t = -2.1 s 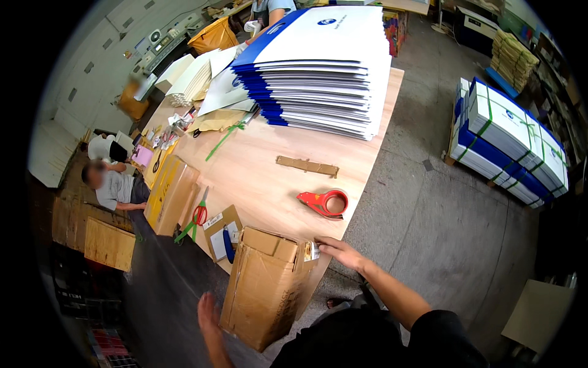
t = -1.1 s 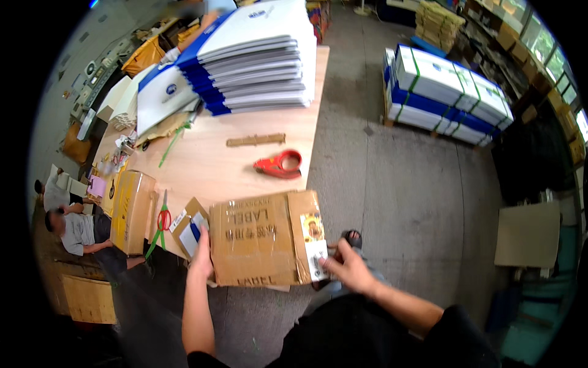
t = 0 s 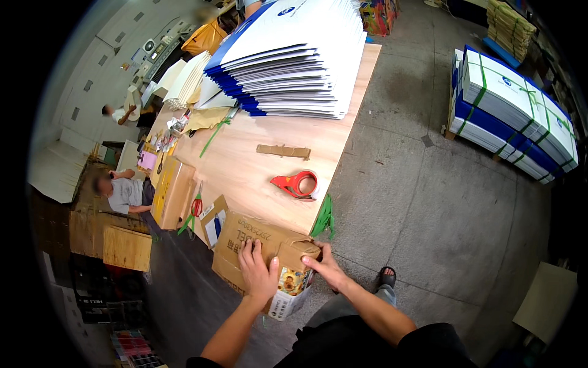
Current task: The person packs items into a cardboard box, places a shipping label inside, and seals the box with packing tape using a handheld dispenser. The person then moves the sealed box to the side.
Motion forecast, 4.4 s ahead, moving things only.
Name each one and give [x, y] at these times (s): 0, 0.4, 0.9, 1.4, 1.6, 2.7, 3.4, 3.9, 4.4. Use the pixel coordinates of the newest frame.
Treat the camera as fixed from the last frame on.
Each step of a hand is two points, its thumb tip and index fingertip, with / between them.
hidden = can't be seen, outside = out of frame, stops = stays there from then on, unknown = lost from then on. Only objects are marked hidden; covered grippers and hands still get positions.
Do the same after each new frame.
brown cardboard box printed LABEL: [263, 260] [264, 264] [268, 271] [266, 267] [266, 262] [238, 262] [255, 267] [272, 268] [272, 270]
red handheld tape dispenser: [297, 184] [297, 184] [297, 184] [297, 184] [297, 184] [288, 183] [286, 230] [230, 240] [258, 231]
left hand: [276, 261]/[257, 242] [239, 282]/[229, 269] [255, 300]/[274, 296] [252, 310]/[262, 303] [268, 308]/[276, 299] [286, 239]/[265, 225] [224, 238]/[230, 241] [209, 246]/[215, 252] [214, 232]/[224, 242]
right hand: [303, 259]/[315, 243] [355, 202]/[332, 221] [289, 236]/[281, 235] [300, 246]/[311, 254] [287, 246]/[309, 237] [309, 191]/[311, 191] [309, 237]/[321, 230] [231, 239]/[255, 241] [261, 231]/[284, 234]

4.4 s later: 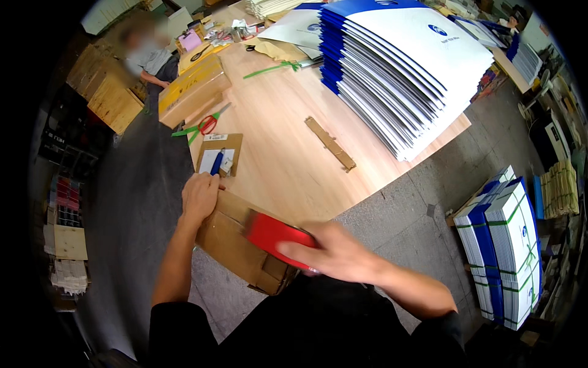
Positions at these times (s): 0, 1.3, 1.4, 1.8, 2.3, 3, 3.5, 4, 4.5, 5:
brown cardboard box printed LABEL: [246, 244] [241, 237] [242, 236] [242, 236] [245, 234] [247, 233] [238, 229] stops
red handheld tape dispenser: [280, 239] [354, 273] [360, 265] [332, 293] [325, 270] [326, 266] [348, 272] [370, 257] [345, 262] [275, 252]
left hand: [215, 176]/[217, 190] [300, 233]/[283, 198] [278, 223]/[262, 194] [271, 269]/[291, 279] [244, 228]/[237, 227] [294, 251]/[272, 222] [300, 256]/[268, 224] [301, 270]/[277, 255] [296, 275]/[255, 259] [304, 255]/[250, 258]
right hand: [286, 246]/[298, 252] [354, 272]/[362, 274] [364, 269]/[368, 274] [353, 307]/[358, 299] [339, 281]/[344, 282] [331, 279]/[345, 274] [348, 277]/[357, 272] [377, 261]/[381, 268] [371, 278]/[367, 241] [284, 245]/[276, 218]

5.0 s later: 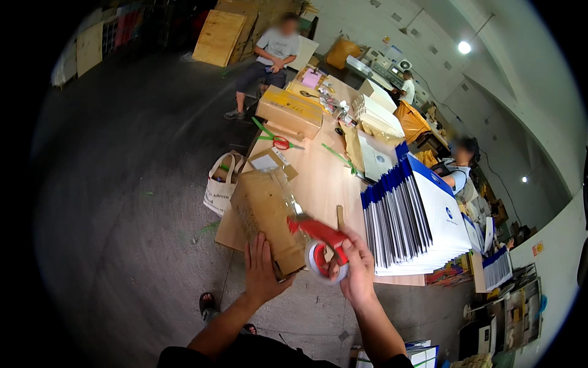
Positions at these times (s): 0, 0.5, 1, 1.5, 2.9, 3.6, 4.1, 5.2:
red handheld tape dispenser: [322, 246] [322, 297] [299, 294] [289, 327] [321, 321] [316, 327] [314, 328] [290, 335]
left hand: [291, 274]/[267, 241] [289, 275]/[267, 241] [291, 267]/[292, 237] [287, 275]/[291, 238] [267, 286]/[268, 282] [266, 293]/[269, 292] [260, 287]/[269, 296] [263, 290]/[267, 304]
right hand: [345, 242]/[337, 229] [340, 297]/[335, 286] [303, 308]/[300, 299] [297, 322]/[298, 316] [340, 332]/[335, 317] [336, 338]/[330, 321] [335, 341]/[327, 323] [305, 354]/[304, 332]

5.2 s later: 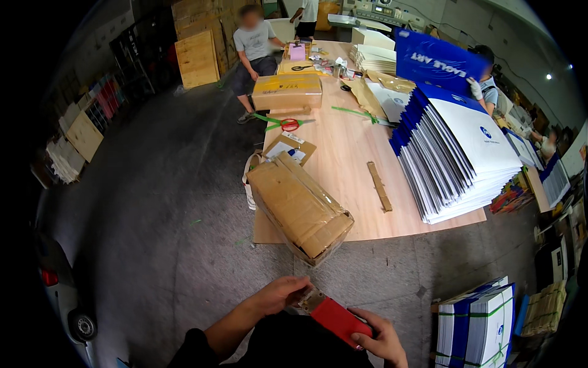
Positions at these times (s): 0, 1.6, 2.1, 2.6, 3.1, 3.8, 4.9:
brown cardboard box printed LABEL: [299, 209] [300, 206] [299, 208] [302, 208] [301, 207] [309, 212] [318, 224]
red handheld tape dispenser: [335, 318] [343, 284] [338, 285] [340, 288] [363, 294] [350, 177] [404, 240]
left hand: [304, 277]/[312, 290] [300, 220]/[293, 217] [281, 208]/[275, 194] [318, 246]/[324, 224] [315, 252]/[320, 238] [300, 258]/[319, 256] [276, 254]/[286, 250]
right hand: [351, 336]/[351, 311] [349, 305]/[354, 286] [344, 298]/[348, 281] [347, 299]/[349, 284] [358, 298]/[366, 292] [347, 196]/[348, 190] [409, 240]/[409, 242]

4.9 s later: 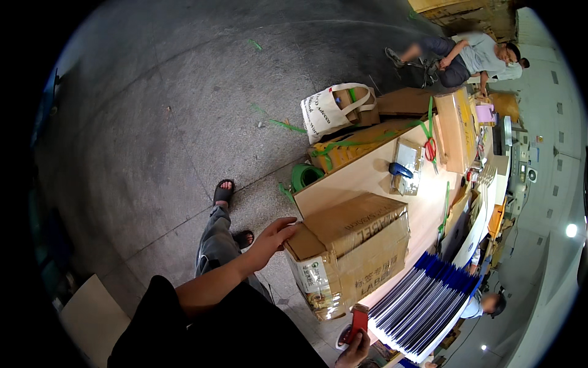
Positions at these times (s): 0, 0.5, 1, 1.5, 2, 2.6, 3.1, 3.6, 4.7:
brown cardboard box printed LABEL: [347, 255] [346, 255] [342, 239] [340, 234] [341, 235] [341, 238] [337, 236] [333, 235] [337, 251]
red handheld tape dispenser: [356, 328] [382, 316] [361, 295] [361, 295] [360, 292] [382, 296] [374, 281] [374, 276] [374, 294]
left hand: [293, 227]/[297, 221] [313, 262]/[307, 221] [301, 246]/[292, 218] [302, 242]/[287, 209] [301, 249]/[297, 213] [305, 250]/[300, 214] [301, 249]/[296, 212] [307, 252]/[300, 215] [290, 265]/[289, 228]
right hand: [360, 335]/[356, 332] [366, 326]/[370, 319] [328, 301]/[331, 298] [325, 301]/[328, 298] [323, 299]/[328, 297] [347, 296]/[352, 294] [348, 278]/[354, 275] [345, 273]/[357, 265] [379, 222]/[389, 222]

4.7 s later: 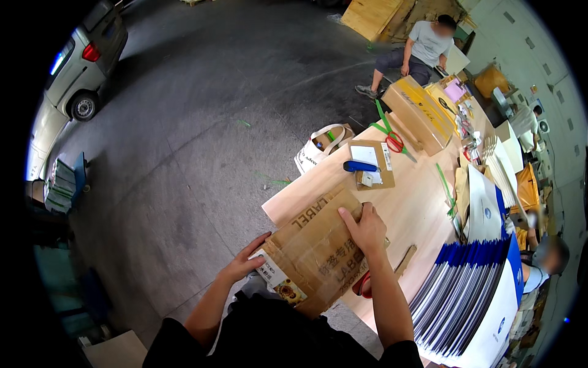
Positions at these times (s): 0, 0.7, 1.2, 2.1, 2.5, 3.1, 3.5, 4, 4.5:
red handheld tape dispenser: [364, 286] [364, 286] [371, 273] [309, 326] [299, 316] [294, 296] [296, 297] [315, 325] [336, 328]
left hand: [265, 261]/[267, 236] [273, 238]/[264, 214] [330, 221]/[322, 186] [282, 283]/[295, 296] [292, 283]/[297, 289] [260, 226]/[260, 231] [266, 242]/[270, 241] [262, 237]/[262, 225] [246, 228]/[251, 218]
right hand: [342, 210]/[362, 212] [366, 213]/[377, 207] [348, 282]/[364, 275] [331, 345]/[333, 336] [328, 334]/[332, 327] [324, 310]/[330, 309] [321, 312]/[327, 310] [323, 321]/[325, 316] [333, 330]/[336, 317]

